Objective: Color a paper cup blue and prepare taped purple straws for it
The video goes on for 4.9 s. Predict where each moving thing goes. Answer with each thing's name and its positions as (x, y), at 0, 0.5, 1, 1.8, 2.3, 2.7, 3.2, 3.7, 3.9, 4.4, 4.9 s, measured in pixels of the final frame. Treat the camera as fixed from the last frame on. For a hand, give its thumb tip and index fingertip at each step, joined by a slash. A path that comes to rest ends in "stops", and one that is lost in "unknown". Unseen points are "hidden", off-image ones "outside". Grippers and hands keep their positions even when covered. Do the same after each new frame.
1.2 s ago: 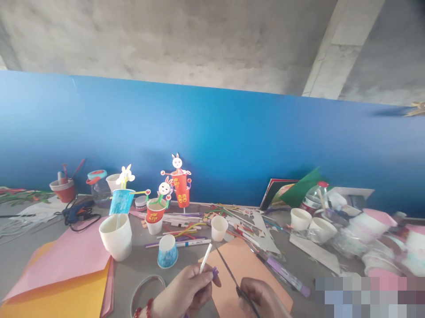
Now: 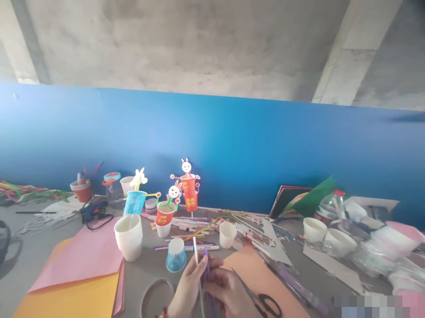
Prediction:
bunch of purple and white straws: (207, 278) (213, 289) (215, 293) (210, 268) (219, 273) (222, 302) (215, 299) (217, 302) (215, 302) (216, 303) (217, 305)
left hand: (207, 256)/(209, 260) (210, 264)/(213, 270) (214, 268)/(212, 282) (206, 266)/(203, 268) (207, 271)/(209, 265) (218, 278)/(222, 297) (219, 283)/(222, 312) (221, 287)/outside (222, 284)/(220, 310) (220, 278)/(225, 302) (224, 286)/(228, 310)
right hand: (201, 288)/(204, 291) (209, 284)/(211, 294) (210, 285)/(212, 297) (225, 265)/(223, 267) (239, 258)/(237, 267) (229, 276)/(229, 278) (221, 275)/(216, 264) (219, 276)/(215, 275) (219, 275)/(222, 284) (218, 274)/(217, 269) (218, 279)/(215, 272)

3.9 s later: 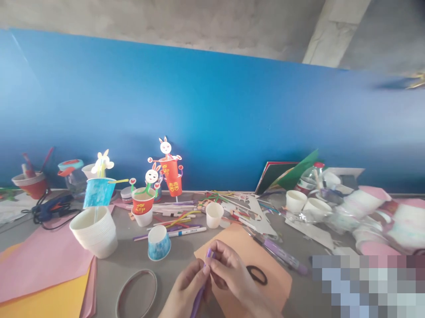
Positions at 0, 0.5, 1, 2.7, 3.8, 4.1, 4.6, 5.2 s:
bunch of purple and white straws: (202, 283) (203, 283) (205, 284) (204, 279) (207, 277) (208, 278) (209, 274) (214, 278)
left hand: (209, 264)/(209, 288) (208, 257)/(213, 279) (212, 265)/(216, 286) (207, 262)/(218, 272) (212, 273)/(221, 267) (212, 274)/(222, 272) (215, 284)/(224, 283) (223, 297)/(223, 301)
right hand: (206, 256)/(209, 263) (205, 254)/(205, 249) (206, 259)/(203, 252) (204, 257)/(197, 252) (206, 253)/(195, 265) (207, 254)/(197, 267) (209, 251)/(200, 267) (213, 244)/(204, 261)

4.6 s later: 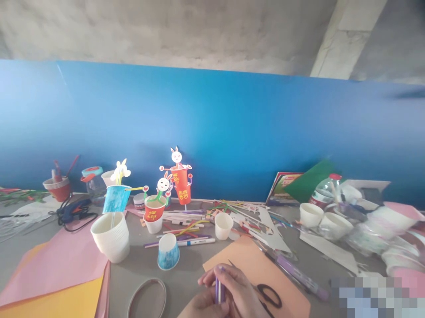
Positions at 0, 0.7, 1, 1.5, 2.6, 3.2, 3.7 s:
bunch of purple and white straws: (219, 290) (224, 294) (227, 298) (227, 299) (218, 296) (217, 294) (211, 302)
left hand: (226, 301)/(235, 302) (235, 317)/outside outside outside (222, 284)/(230, 286) (222, 283)/(227, 295) (217, 285)/(223, 302)
right hand: (219, 264)/(209, 281) (224, 257)/(213, 275) (227, 254)/(218, 269) (228, 252)/(220, 265) (219, 262)/(206, 275) (215, 264)/(204, 281) (212, 272)/(199, 288)

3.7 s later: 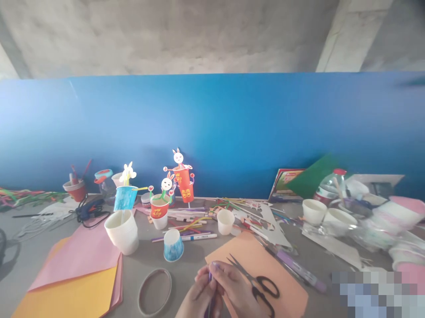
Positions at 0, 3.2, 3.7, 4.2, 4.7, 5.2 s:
bunch of purple and white straws: (211, 290) (202, 271) (198, 266) (198, 268) (195, 259) (197, 257)
small roll of clear tape: hidden (276, 265) (219, 271) (217, 272) (220, 262) (217, 269)
left hand: (216, 274)/(223, 291) (205, 266)/(212, 280) (200, 257)/(208, 269) (201, 262)/(208, 274) (199, 257)/(206, 268) (205, 261)/(202, 267)
right hand: (211, 263)/(200, 277) (286, 259)/(277, 256) (229, 259)/(225, 273) (221, 268)/(216, 255) (222, 266)/(224, 270) (218, 283)/(215, 275)

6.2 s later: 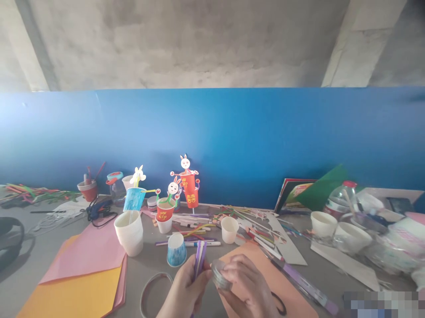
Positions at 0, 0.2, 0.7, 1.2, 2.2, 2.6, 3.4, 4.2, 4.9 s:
bunch of purple and white straws: (199, 265) (201, 264) (194, 262) (195, 266) (212, 310) (211, 316) (211, 308) (211, 313) (211, 309)
small roll of clear tape: (221, 276) (220, 275) (221, 271) (215, 288) hidden hidden hidden hidden hidden
left hand: (212, 265)/(207, 273) (211, 264)/(207, 277) (206, 261)/(203, 271) (200, 257)/(204, 271) (222, 291)/(226, 315) (222, 292)/(225, 315) (220, 289)/(224, 310) stops
right hand: (223, 283)/(225, 287) (223, 286)/(224, 288) (222, 280)/(229, 288) (217, 307)/(219, 296) (219, 277)/(223, 287) (218, 275)/(221, 286) (221, 272)/(219, 285) (218, 273)/(220, 289) (219, 274)/(221, 290)

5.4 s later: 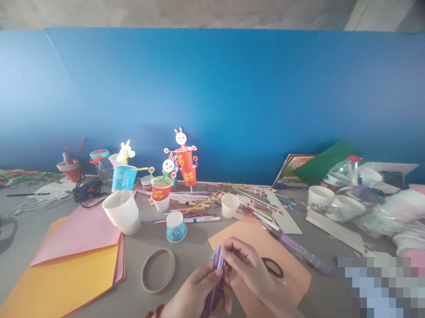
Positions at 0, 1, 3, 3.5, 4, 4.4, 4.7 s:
bunch of purple and white straws: (214, 278) (220, 276) (242, 257) (239, 259) (237, 268) (235, 275) (236, 269)
left hand: (223, 263)/(228, 281) (225, 271)/(230, 283) (231, 289)/(233, 309) unknown
right hand: (222, 248)/(224, 262) (227, 242)/(228, 256) (255, 223)/(252, 232) (260, 225)/(257, 229) unknown

